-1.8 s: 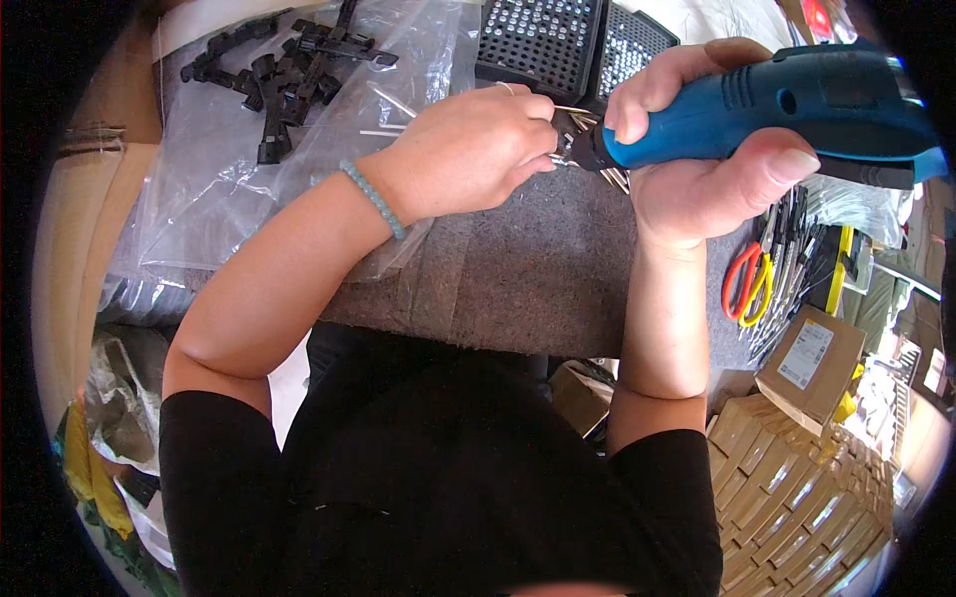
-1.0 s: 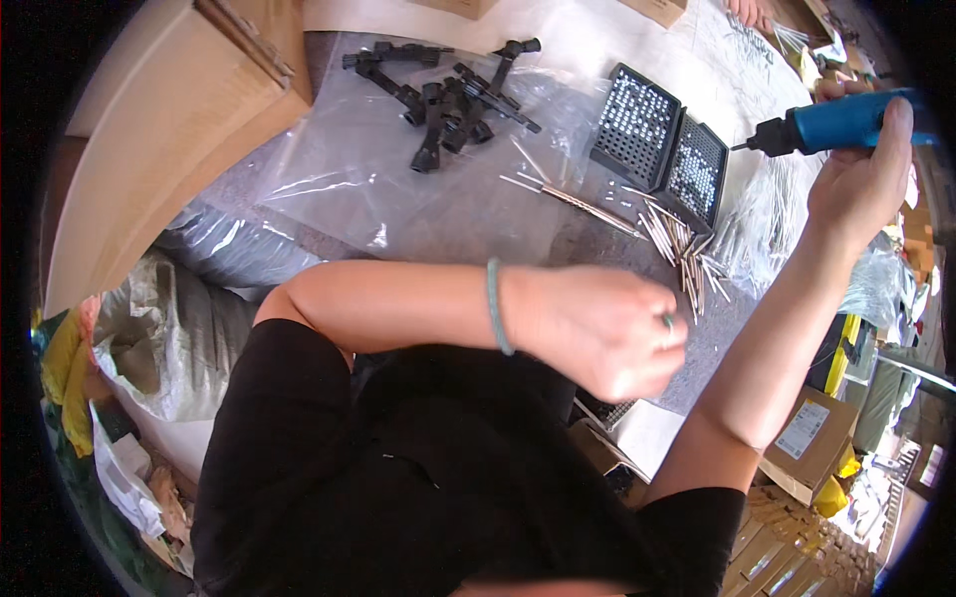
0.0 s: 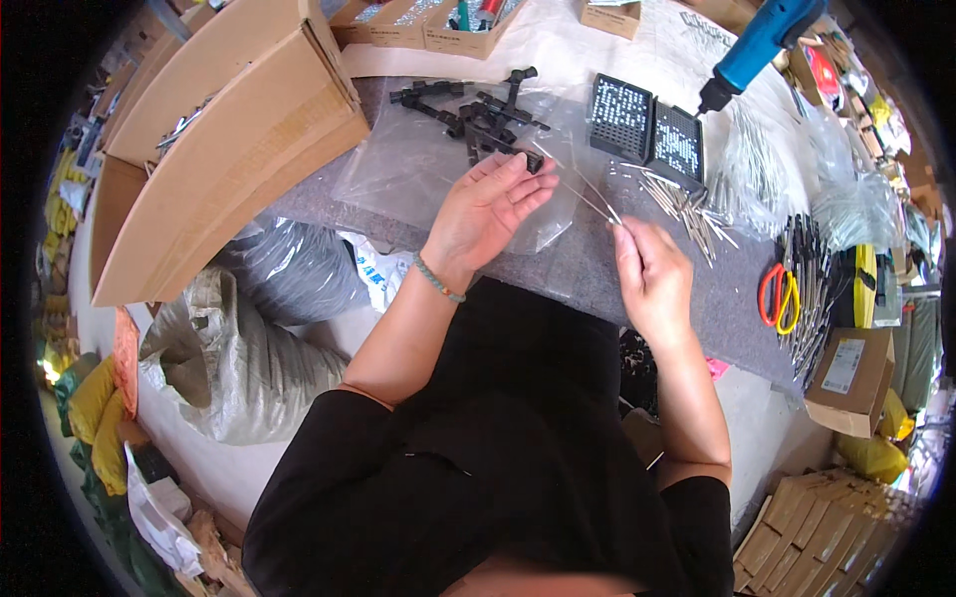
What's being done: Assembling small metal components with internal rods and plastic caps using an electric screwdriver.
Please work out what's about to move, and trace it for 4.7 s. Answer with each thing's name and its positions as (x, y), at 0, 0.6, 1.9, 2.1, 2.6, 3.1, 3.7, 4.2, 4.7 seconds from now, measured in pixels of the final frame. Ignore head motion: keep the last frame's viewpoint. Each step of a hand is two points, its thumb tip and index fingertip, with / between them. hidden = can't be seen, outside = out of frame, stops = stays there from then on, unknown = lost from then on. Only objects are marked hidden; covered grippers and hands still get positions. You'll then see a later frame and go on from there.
long black plastic housing: (512, 152) (554, 168) (575, 179) (577, 191) (575, 192) (579, 183) stops
left hand: (510, 160)/(532, 157) (560, 181)/(574, 184) (601, 207)/(604, 192) (610, 219)/(613, 205) (603, 216)/(605, 207) (601, 202)/(616, 206) (595, 196)/(612, 202) (597, 198)/(618, 201) (598, 209)/(614, 207)
right hand: (616, 234)/(618, 224) (618, 251)/(622, 234) (625, 237)/(628, 224) (620, 239)/(628, 212) (618, 240)/(622, 226) (614, 239)/(617, 221) (617, 232)/(618, 217) (613, 229)/(604, 215) (613, 229)/(597, 233)

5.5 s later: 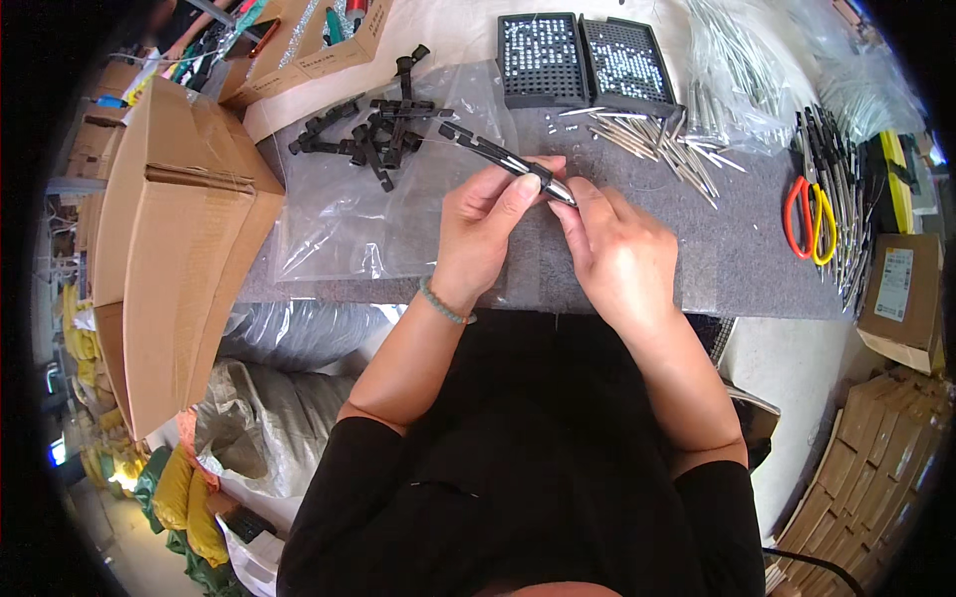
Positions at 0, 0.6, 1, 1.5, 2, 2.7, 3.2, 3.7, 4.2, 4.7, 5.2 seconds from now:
metal tube with two protruding rods: (559, 191) (579, 192) (817, 206) hidden hidden hidden hidden hidden hidden hidden hidden
long black plastic housing: (493, 154) (513, 148) (814, 174) hidden hidden hidden hidden hidden hidden hidden hidden
forked wire with white sleeves: hidden hidden hidden hidden hidden hidden (749, 83) (789, 107) (635, 141) (596, 169) (725, 107)
left hand: (530, 181)/(551, 163) (543, 181)/(570, 166) (548, 219)/(565, 184) (588, 284)/(601, 244) (367, 183)/(366, 174) (323, 151)/(323, 149) (316, 142)/(314, 126) (336, 161)/(327, 138) (602, 183)/(609, 168) (615, 183)/(629, 177) (585, 288)/(594, 266)
right hand: (561, 209)/(578, 187) (573, 212)/(585, 191) (805, 226)/(814, 215) (866, 243)/(877, 241) (757, 46)/(752, 22) (770, 115)/(771, 107) (752, 109)/(756, 103) (799, 97)/(779, 94) (657, 184)/(638, 191) (625, 206)/(618, 199) (742, 130)/(738, 126)

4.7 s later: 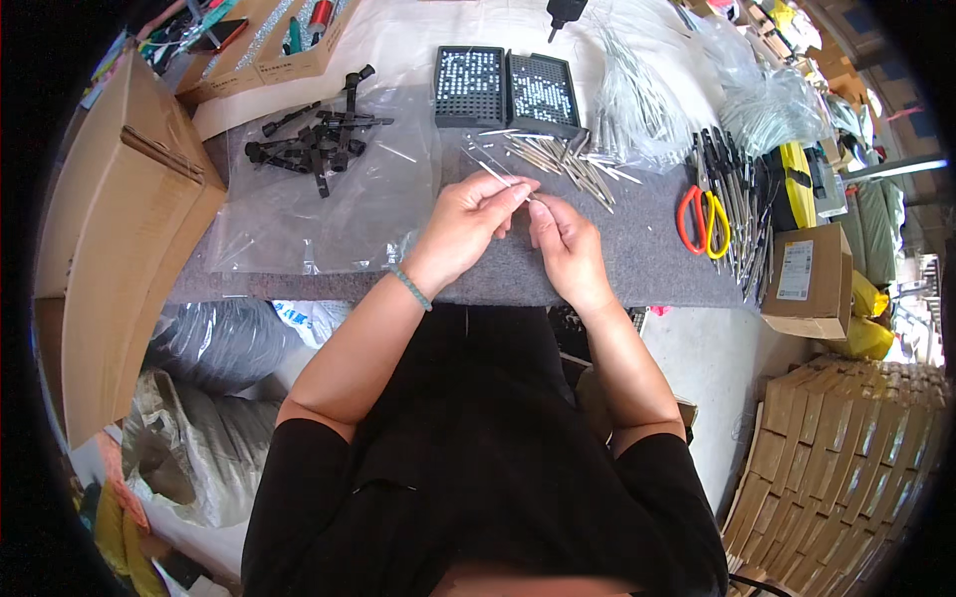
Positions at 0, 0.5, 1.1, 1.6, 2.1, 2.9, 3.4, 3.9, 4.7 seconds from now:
forked wire with white sleeves: (508, 181) (625, 131) (590, 146) (585, 160) (586, 162) (631, 137) (640, 139) (693, 148) (538, 187)
thin white sleeve: hidden hidden hidden hidden hidden (631, 133) (515, 88) (493, 109) (444, 160)
left hand: (523, 191)/(536, 188) (497, 280)/(505, 261) (509, 206)/(528, 189) (618, 127)/(616, 126) (619, 119)/(616, 123) (622, 140)/(626, 124) (510, 89)/(501, 81) (621, 101)/(607, 99) (472, 170)/(482, 161)
right hand: (532, 212)/(525, 208) (639, 148)/(636, 146) (608, 164)/(606, 160) (600, 175)/(602, 173) (600, 179)/(604, 176) (641, 160)/(639, 152) (645, 153)/(644, 146) (691, 164)/(689, 156) (560, 211)/(553, 190)

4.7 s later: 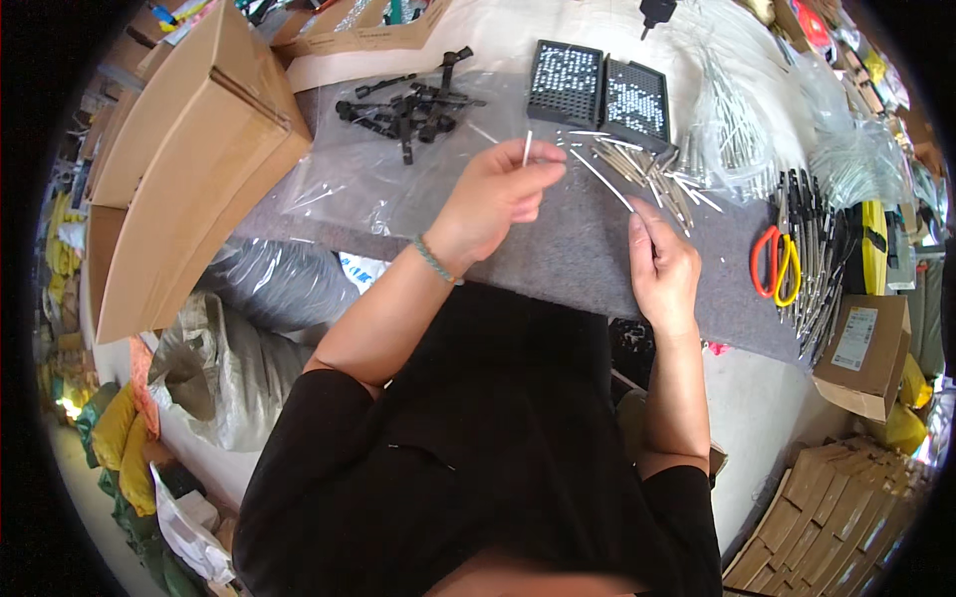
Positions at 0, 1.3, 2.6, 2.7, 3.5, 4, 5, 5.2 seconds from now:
forked wire with white sleeves: (617, 194) (548, 194) (530, 201) (530, 201) (532, 208) (533, 208) (550, 203) (554, 198)
thin white sleeve: (527, 149) (507, 164) (480, 151) (480, 150) (481, 151) (485, 154) (512, 168) (518, 175)
left hand: (554, 164)/(565, 157) (526, 171)/(533, 171) (471, 133)/(486, 122) (469, 132)/(485, 122) (463, 136)/(500, 126) (468, 141)/(504, 130) (501, 156)/(542, 154) (515, 164)/(552, 162)
right hand: (635, 222)/(632, 200) (559, 198)/(561, 185) (544, 220)/(547, 208) (544, 220)/(547, 208) (548, 220)/(552, 211) (545, 220)/(552, 211) (547, 208)/(558, 193) (553, 204)/(559, 194)

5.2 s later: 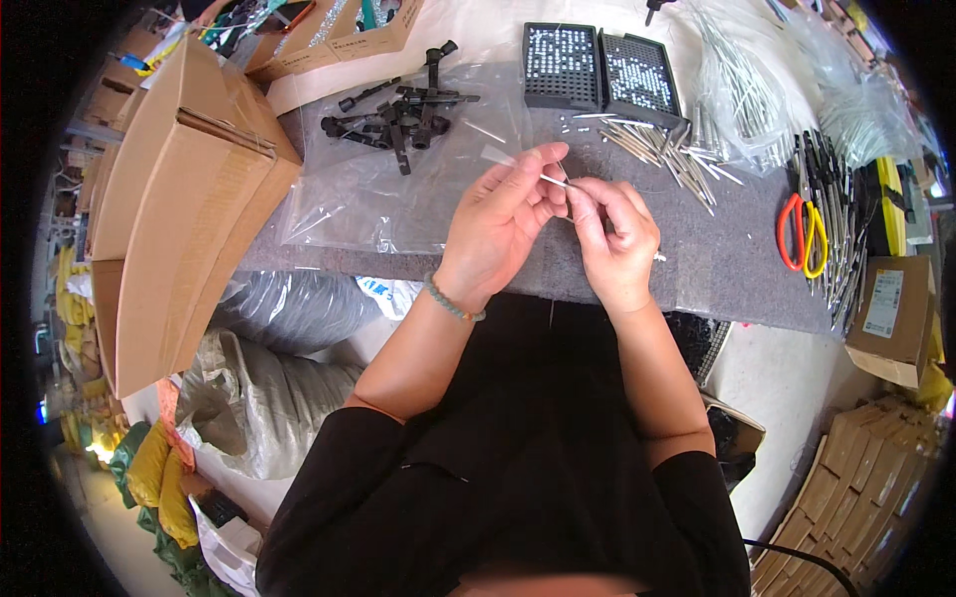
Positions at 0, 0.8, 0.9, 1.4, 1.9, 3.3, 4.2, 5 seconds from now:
forked wire with white sleeves: (569, 190) (561, 200) (561, 199) (565, 201) (563, 200) (589, 212) (582, 183) (632, 142)
thin white sleeve: (527, 170) (495, 152) (496, 151) (510, 157) (500, 153) (549, 181) (551, 159) hidden
left hand: (522, 159)/(563, 151) (508, 157)/(532, 161) (508, 158)/(532, 159) (523, 166)/(547, 165) (512, 160)/(536, 159) (571, 200)/(584, 199) (551, 168)/(576, 162) (128, 180)/(124, 161)
right hand: (569, 196)/(574, 184) (569, 201)/(575, 188) (570, 201)/(574, 188) (568, 200)/(574, 187) (569, 201)/(575, 188) (603, 227)/(606, 215) (591, 212)/(582, 202) (654, 134)/(643, 131)

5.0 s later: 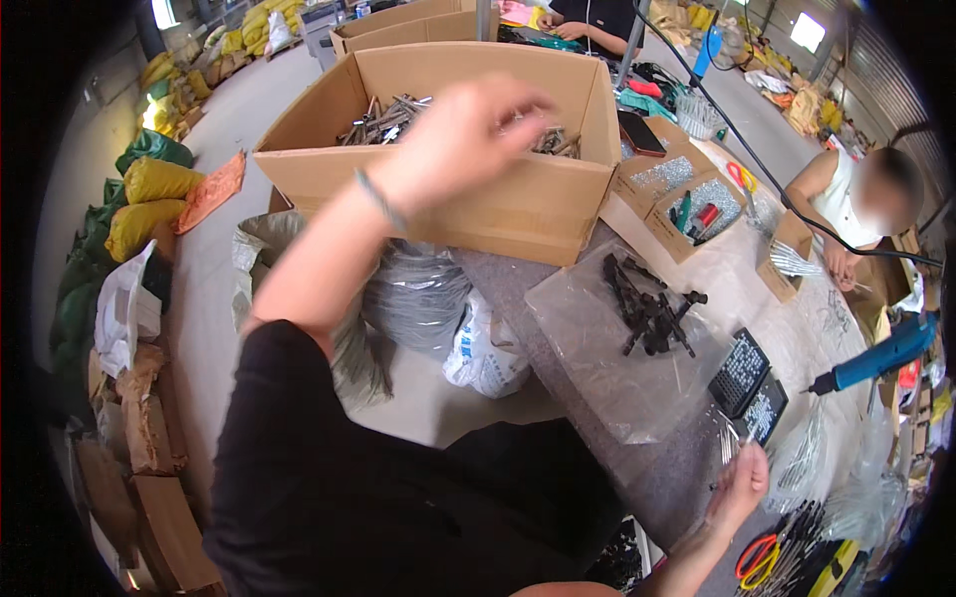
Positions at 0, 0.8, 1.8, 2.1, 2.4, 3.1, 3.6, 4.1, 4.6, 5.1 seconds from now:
forked wire with white sleeves: (732, 445) (728, 447) (726, 445) (730, 445) (749, 433) (754, 431) (745, 426) (689, 440) stops
bunch of shiny metal tubes: hidden hidden (421, 100) (411, 73) (472, 64) (686, 362) stops
single shiny metal tube: hidden hidden hidden hidden hidden hidden hidden (648, 378) (670, 388) (672, 387)
left hand: (538, 129)/(545, 110) (414, 110)/(397, 114) (413, 123)/(401, 119) (400, 96)/(388, 93) (506, 41)/(503, 16) (666, 371)/(681, 325) (643, 397)/(650, 386) (665, 397)/(678, 396) (681, 412)/(690, 414) (682, 412)/(692, 415)
right hand: (746, 449)/(741, 443) (732, 462)/(729, 475) (735, 458)/(728, 450) (742, 450)/(735, 440) (744, 440)/(737, 428) (748, 445)/(741, 434) (740, 449)/(734, 440) (686, 464)/(692, 457) (687, 456)/(691, 449) (684, 456)/(689, 451)

